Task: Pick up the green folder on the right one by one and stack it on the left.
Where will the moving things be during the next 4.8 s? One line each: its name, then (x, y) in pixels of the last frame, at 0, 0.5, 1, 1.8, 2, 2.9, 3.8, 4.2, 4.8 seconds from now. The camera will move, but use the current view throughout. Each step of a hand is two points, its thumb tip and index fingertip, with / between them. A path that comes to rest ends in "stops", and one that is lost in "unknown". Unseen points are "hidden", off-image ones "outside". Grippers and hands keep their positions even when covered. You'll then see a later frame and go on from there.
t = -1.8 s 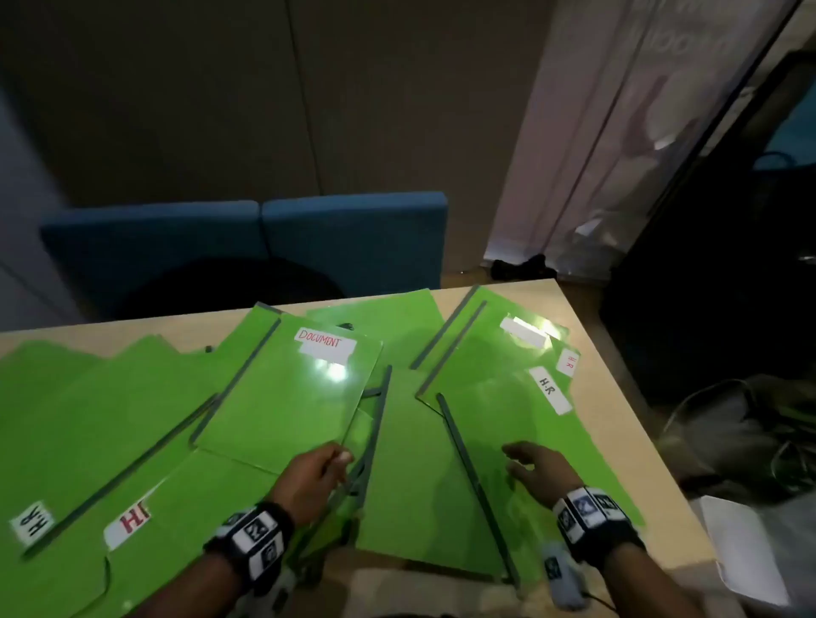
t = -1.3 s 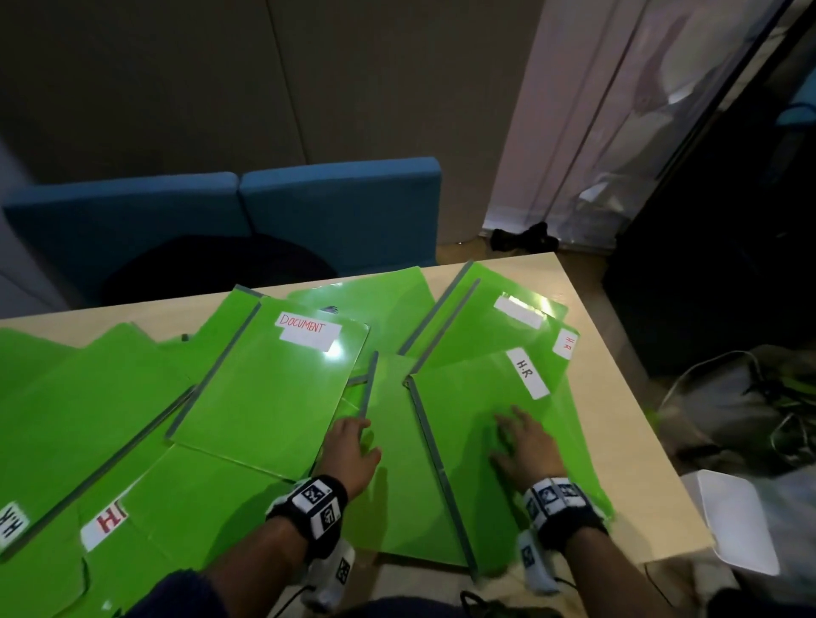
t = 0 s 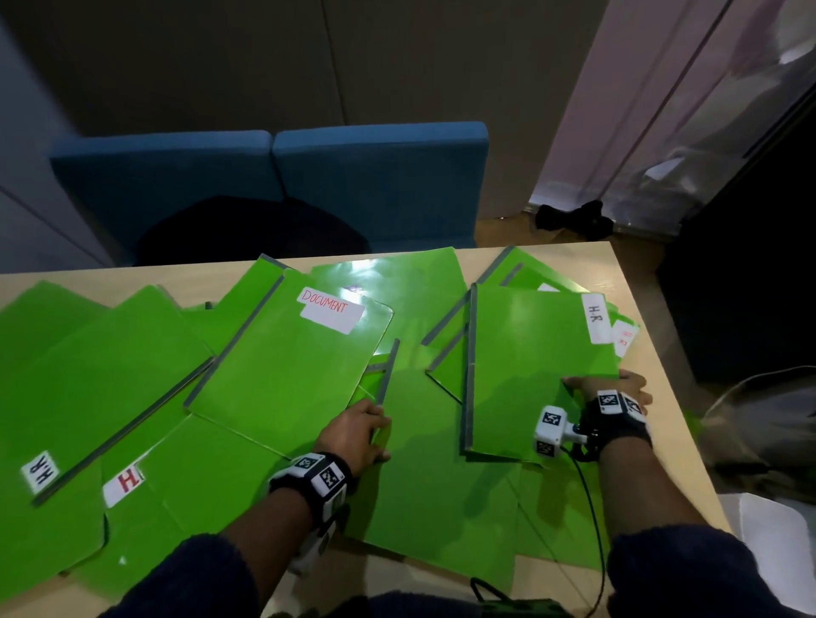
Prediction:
green folder with black H.R label: (541, 375) (479, 394) (356, 423) (314, 441) (315, 442) (275, 446) hidden hidden hidden
green folder labelled DOCUMENT: (291, 362) (291, 362) (291, 362) (291, 362) (291, 362) (291, 362) (291, 362) (251, 377) (384, 352)
plain green folder: hidden hidden (538, 465) (500, 465) (536, 471) (379, 435) (309, 449) (233, 482) (246, 431)
plain green folder: (513, 268) (513, 268) (513, 268) (513, 268) (513, 268) (513, 268) (516, 345) (482, 380) (482, 380)
plain green folder: (433, 491) (422, 545) (349, 567) (324, 559) (322, 559) (295, 570) hidden hidden hidden
green folder with red-lettered label: (453, 363) (570, 346) hidden hidden hidden hidden hidden hidden hidden
left hand: (392, 449)/(389, 410) (378, 397)/(365, 373) (313, 440)/(292, 423) (261, 455)/(238, 431) (260, 454)/(236, 431) (257, 440)/(240, 433) (246, 454)/(235, 441) (162, 497)/(147, 492) (173, 452)/(172, 445)
right hand: (559, 379)/(612, 385) (536, 399)/(554, 370) (423, 419)/(450, 375) (551, 437)/(578, 423) (558, 459)/(617, 461) (434, 398)/(461, 373) (496, 412)/(512, 400) (353, 389)/(374, 375) (491, 340)/(502, 341)

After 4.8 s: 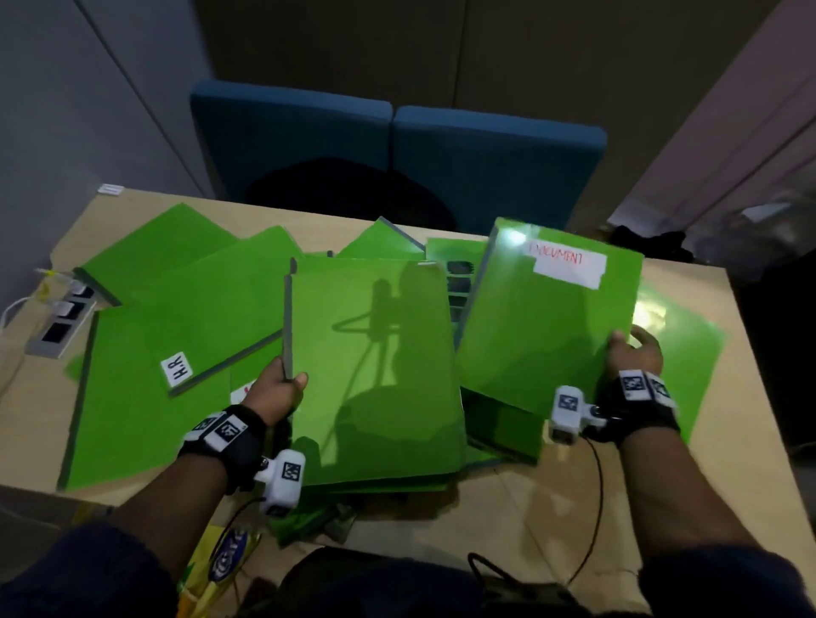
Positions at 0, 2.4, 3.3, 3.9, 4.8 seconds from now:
green folder labelled DOCUMENT: (548, 319) (634, 344) (432, 341) (325, 379) (299, 397)
plain green folder: (375, 370) (420, 383) hidden hidden hidden
plain green folder: (676, 357) (544, 395) hidden hidden hidden
green folder with black scribbles: (456, 261) (456, 261) (456, 261) (544, 342) (557, 371)
left hand: (304, 374)/(301, 368) (356, 377)/(342, 370) (340, 393)/(325, 383) (278, 404)/(252, 398) (271, 420)/(236, 413)
right hand: (618, 335)/(622, 340) (583, 403)/(596, 397) (464, 363)/(477, 330) (495, 389)/(497, 372) (444, 399)/(484, 372)

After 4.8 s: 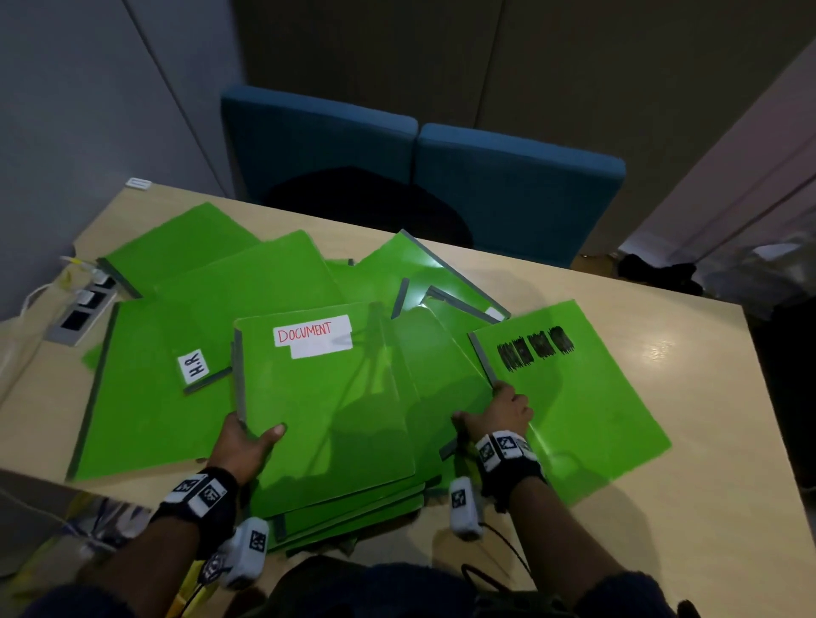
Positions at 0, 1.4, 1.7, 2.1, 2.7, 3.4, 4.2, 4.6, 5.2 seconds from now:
green folder labelled DOCUMENT: (324, 408) (384, 360) (387, 368) (387, 365) (389, 366) (387, 369) (304, 360) (317, 312) (314, 315)
green folder with black scribbles: (571, 398) (589, 338) (589, 338) (589, 338) (537, 353) hidden hidden hidden hidden
plain green folder: (444, 380) (550, 402) (545, 411) (547, 420) (575, 453) (556, 434) (399, 405) (329, 428) (322, 429)
plain green folder: hidden hidden hidden hidden hidden hidden (527, 379) (492, 384) (500, 445)
left hand: (283, 426)/(247, 416) (348, 370)/(335, 369) (356, 380)/(319, 382) (353, 382)/(317, 376) (355, 385)/(318, 379) (356, 383)/(318, 376) (302, 361)/(291, 376) (269, 394)/(250, 397) (264, 401)/(244, 393)
right hand: (457, 417)/(498, 392) (594, 472)/(598, 440) (577, 423)/(597, 401) (584, 429)/(603, 383) (631, 479)/(656, 451) (605, 466)/(627, 483) (463, 403)/(477, 368) (467, 424)/(484, 386) (519, 428)/(560, 395)

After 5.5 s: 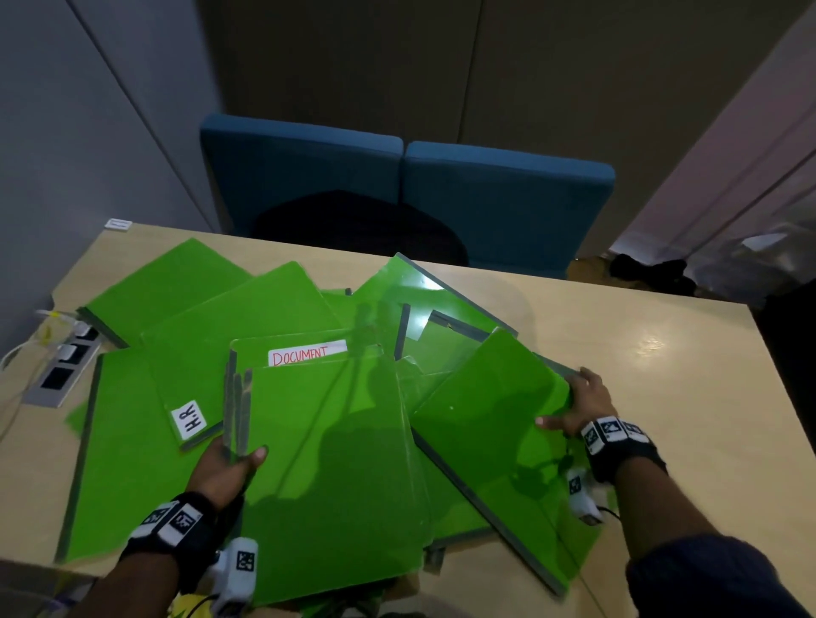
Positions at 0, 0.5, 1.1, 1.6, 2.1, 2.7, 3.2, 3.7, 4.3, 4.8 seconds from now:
green folder labelled DOCUMENT: (312, 352) (312, 351) (328, 349) (345, 343) (355, 344) (274, 351) (266, 354) (310, 314) (378, 322) (371, 330)
plain green folder: (331, 471) (331, 475) (352, 472) (370, 472) (380, 467) (300, 469) (293, 471) (319, 439) (384, 442) (338, 432)
plain green folder: (513, 452) (521, 456) (533, 463) (635, 376) (548, 453) (476, 425) (460, 451) (578, 499) (634, 482) (463, 447)
left hand: (268, 450)/(245, 442) (266, 452)/(245, 446) (289, 449)/(258, 442) (304, 445)/(275, 429) (313, 440)/(293, 437) (224, 452)/(211, 447) (227, 448)/(201, 457) (256, 415)/(236, 416) (333, 404)/(305, 397) (321, 397)/(310, 402)
right hand: (537, 420)/(568, 380) (549, 397)/(569, 391) (564, 418)/(581, 409) (692, 359)/(718, 359) (587, 408)/(595, 399) (505, 372)/(507, 349) (497, 416)/(507, 368) (618, 469)/(640, 462) (702, 437)/(698, 434) (529, 419)/(542, 407)

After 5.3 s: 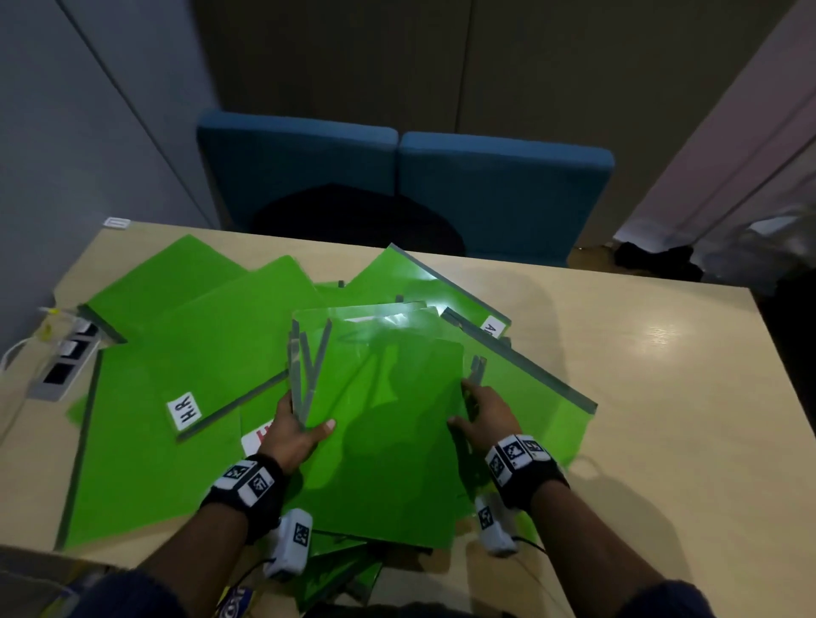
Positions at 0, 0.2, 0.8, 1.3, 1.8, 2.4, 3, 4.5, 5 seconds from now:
plain green folder: (380, 440) (375, 436) (344, 439) (342, 437) (345, 439) (344, 436) (349, 435) hidden hidden
green folder labelled I.T: hidden (469, 399) (450, 389) (472, 385) (479, 395) (492, 423) (560, 365) (364, 422) (368, 424)
green folder labelled ADMIN: (408, 283) (408, 283) (408, 283) (408, 283) (408, 283) (408, 283) (408, 283) (421, 303) (431, 303)
left hand: (334, 421)/(296, 389) (328, 419)/(294, 385) (294, 429)/(259, 391) (291, 431)/(257, 400) (291, 430)/(256, 398) (292, 430)/(257, 399) (295, 428)/(259, 399) (297, 436)/(257, 397) (293, 438)/(257, 397)
right hand: (446, 419)/(462, 380) (461, 420)/(472, 389) (460, 399)/(476, 378) (528, 358)/(511, 319) (522, 342)/(526, 303) (539, 386)/(554, 370) (631, 340)/(625, 311) (455, 357)/(508, 362) (460, 359)/(489, 365)

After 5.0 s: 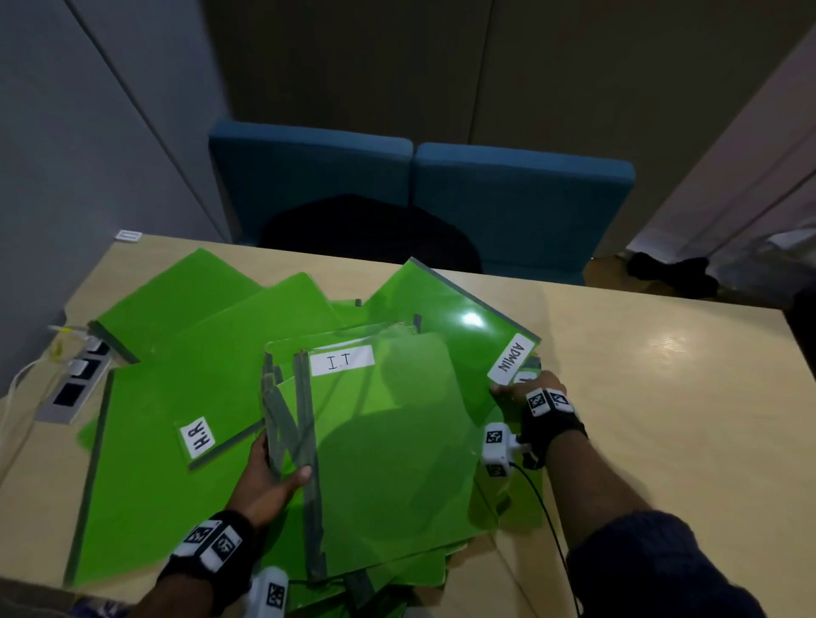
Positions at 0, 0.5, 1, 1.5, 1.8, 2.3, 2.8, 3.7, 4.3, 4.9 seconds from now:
green folder labelled I.T: (389, 452) (394, 451) (390, 451) (347, 473) (316, 410) (331, 421) (352, 472) hidden hidden hidden
green folder labelled ADMIN: (453, 325) (537, 345) (692, 292) (476, 412) (392, 454) (408, 490) (466, 461) (396, 470) (406, 484) (458, 501)
plain green folder: (516, 491) (546, 484) (618, 438) (631, 525) (631, 525) (631, 525) hidden hidden hidden hidden
left hand: (312, 468)/(274, 423) (313, 469)/(276, 424) (312, 468)/(278, 427) (310, 452)/(284, 422) (305, 448)/(265, 415) (322, 488)/(262, 422) (322, 483)/(263, 424) (328, 472)/(266, 425) (362, 501)/(289, 454) (428, 533)/(350, 443)
right hand: (484, 385)/(513, 390) (612, 397)/(623, 376) (815, 365)/outside (567, 343)/(525, 303) (421, 348)/(398, 322) (471, 456)/(504, 438) (531, 413)/(550, 391) (438, 453)/(487, 404) (457, 452)/(486, 407) (513, 461)/(516, 434)

